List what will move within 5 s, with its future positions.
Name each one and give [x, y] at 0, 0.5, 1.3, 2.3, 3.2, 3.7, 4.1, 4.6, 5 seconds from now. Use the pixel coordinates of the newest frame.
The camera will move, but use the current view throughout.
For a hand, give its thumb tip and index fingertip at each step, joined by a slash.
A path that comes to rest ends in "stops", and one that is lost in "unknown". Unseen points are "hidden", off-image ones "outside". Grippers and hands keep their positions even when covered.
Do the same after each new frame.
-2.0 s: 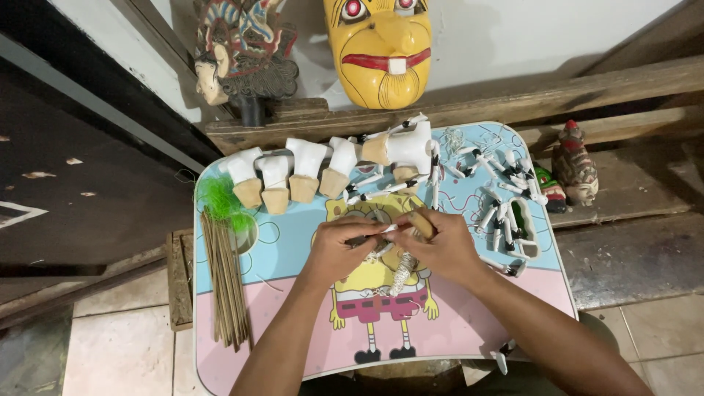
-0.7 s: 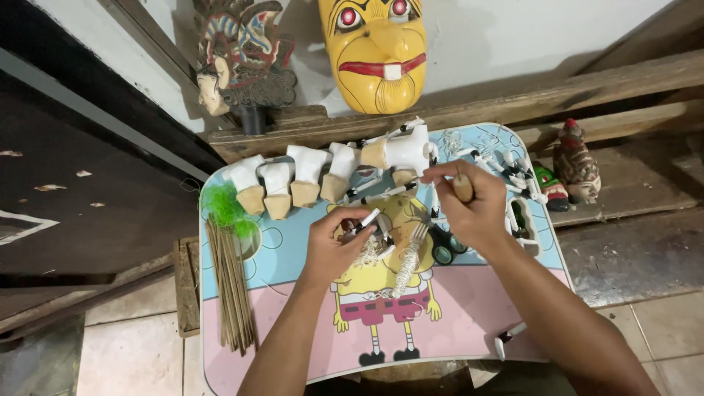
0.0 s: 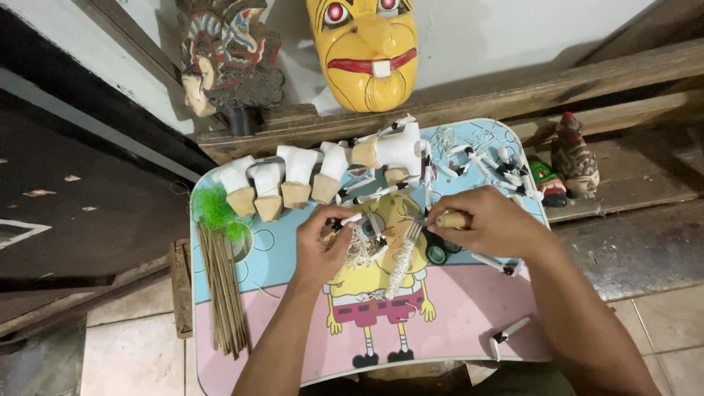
wooden-handled awl: [451, 220] [441, 227] hidden [433, 231] [415, 248] [484, 172] [501, 162] [522, 149] [512, 155]
white and black puppet arm: [344, 222] [311, 209] [331, 214] [323, 211] [357, 221] [361, 227] stops
white and black puppet arm: [382, 240] [382, 240] [382, 240] [400, 229] [387, 245] stops
fork wrapped in white string: [403, 261] [403, 261] [400, 276] stops
left hand: [351, 223]/[352, 213] [303, 208]/[321, 192] [330, 218]/[344, 212] [324, 214]/[332, 209] [357, 230]/[363, 213] [357, 233]/[366, 219] [341, 231]/[362, 220] stops
right hand: [436, 228]/[432, 224] [432, 230]/[421, 230] [399, 251]/[379, 245] [421, 243]/[406, 232] [408, 248]/[395, 249] [465, 179]/[463, 166] [448, 178]/[455, 175] [489, 158]/[482, 151] [489, 162]/[487, 162]

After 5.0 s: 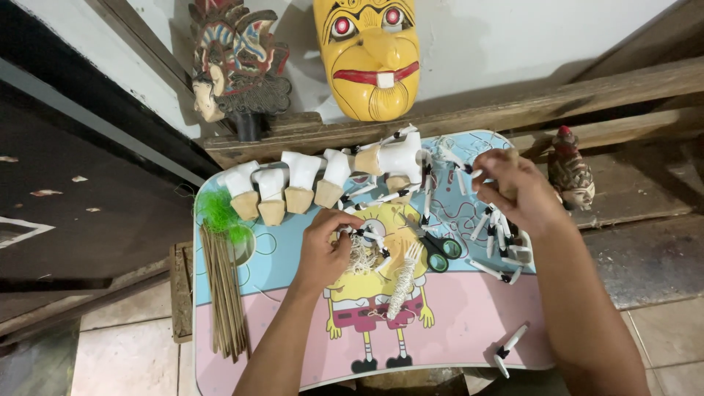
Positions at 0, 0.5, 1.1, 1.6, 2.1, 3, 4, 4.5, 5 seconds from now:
wooden-handled awl: [509, 165] [486, 175] [478, 180] [457, 193] [462, 197] [487, 202] stops
white and black puppet arm: [503, 352] [503, 352] [503, 352] [503, 352] [503, 352] [493, 338] hidden hidden hidden
left hand: [342, 233]/[362, 225] [342, 233]/[362, 225] [334, 234]/[353, 224] [330, 230]/[349, 224] [332, 232]/[351, 225] [329, 231]/[348, 224] [329, 228]/[344, 221] [369, 239]/[372, 226] [364, 231]/[363, 222]
right hand: [487, 171]/[486, 171] [461, 185]/[457, 177] [481, 186]/[475, 196] [451, 209]/[464, 192] [455, 201]/[466, 182] [498, 334]/[497, 339] [384, 240]/[383, 233] [378, 239]/[375, 235] [388, 230]/[376, 226]

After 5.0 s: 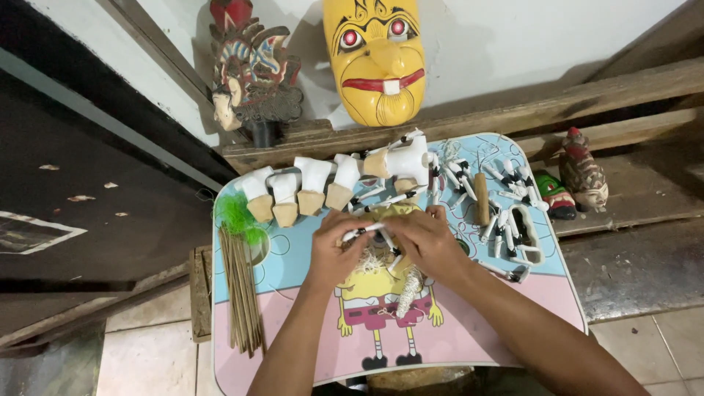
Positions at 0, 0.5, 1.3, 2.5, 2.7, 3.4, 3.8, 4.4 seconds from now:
white and black puppet arm: [362, 231] [346, 221] [346, 221] [353, 245] [357, 259] [355, 233] [356, 221] [348, 220]
left hand: [372, 231]/[370, 222] [347, 224]/[349, 217] [347, 223]/[348, 218] [355, 246]/[356, 242] [358, 260]/[361, 257] [356, 234]/[359, 227] [358, 221]/[365, 211] [346, 222]/[356, 216]
right hand: [394, 229]/[382, 225] [397, 233]/[398, 236] [400, 239]/[405, 240] [397, 260]/[395, 257] [403, 278]/[398, 274] [399, 245]/[394, 241] [410, 223]/[396, 215] [408, 220]/[402, 214]

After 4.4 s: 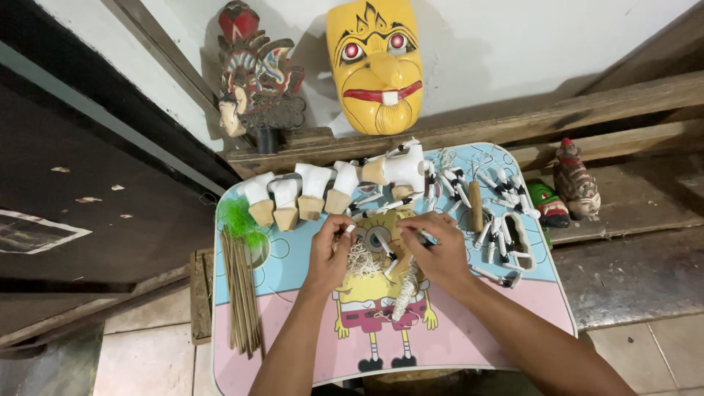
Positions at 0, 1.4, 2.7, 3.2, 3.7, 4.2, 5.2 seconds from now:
white and black puppet arm: [347, 230] [349, 233] [373, 235] [373, 233] [375, 236] [377, 237] [361, 248]
left hand: [345, 232]/[354, 226] [346, 235]/[355, 218] [377, 239]/[377, 225] [377, 243]/[371, 226] [379, 245]/[374, 229] [383, 246]/[378, 231] [381, 246]/[381, 244]
right hand: [403, 231]/[397, 225] [389, 240]/[384, 236] [388, 236]/[388, 231] [390, 235]/[391, 229] [390, 237]/[389, 225] [388, 238]/[393, 231] [382, 244]/[387, 237]

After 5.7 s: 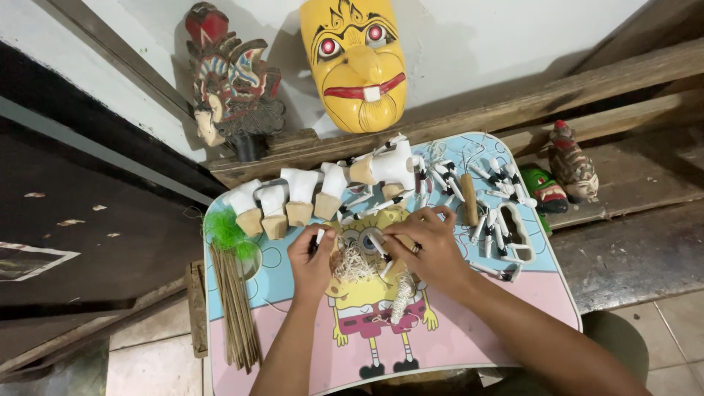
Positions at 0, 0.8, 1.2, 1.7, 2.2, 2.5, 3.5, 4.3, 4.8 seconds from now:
white and black puppet arm: [317, 240] [343, 247] [341, 246] [334, 245] [338, 250] [343, 252] [344, 253] [346, 257] [348, 258]
left hand: [331, 233]/[334, 239] [365, 245]/[366, 244] [361, 243]/[361, 244] [356, 239]/[357, 242] [361, 244]/[359, 243] [362, 246]/[361, 246] [373, 253]/[372, 244] [376, 257]/[372, 256] [374, 261]/[371, 264]
right hand: [384, 237]/[384, 234] [393, 237]/[388, 235] [385, 244]/[377, 233] [384, 247]/[374, 242] [381, 249]/[374, 241] [388, 251]/[376, 236] [379, 247]/[378, 241] [376, 253]/[367, 250] [375, 259]/[373, 257]

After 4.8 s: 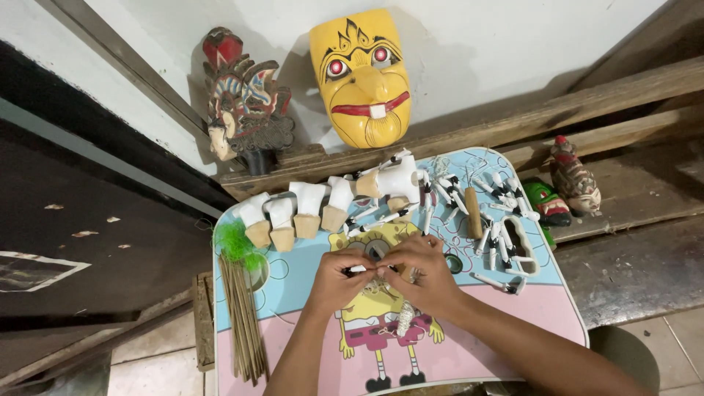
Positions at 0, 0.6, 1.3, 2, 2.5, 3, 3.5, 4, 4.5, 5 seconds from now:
left hand: [380, 272]/[378, 275] [377, 271]/[376, 270] [377, 275]/[378, 279] [376, 268]/[370, 257] [377, 264]/[374, 259] [375, 263]/[372, 260] [371, 256]/[371, 257] [371, 254]/[373, 254] [376, 259]/[375, 256] [377, 260]/[377, 257]

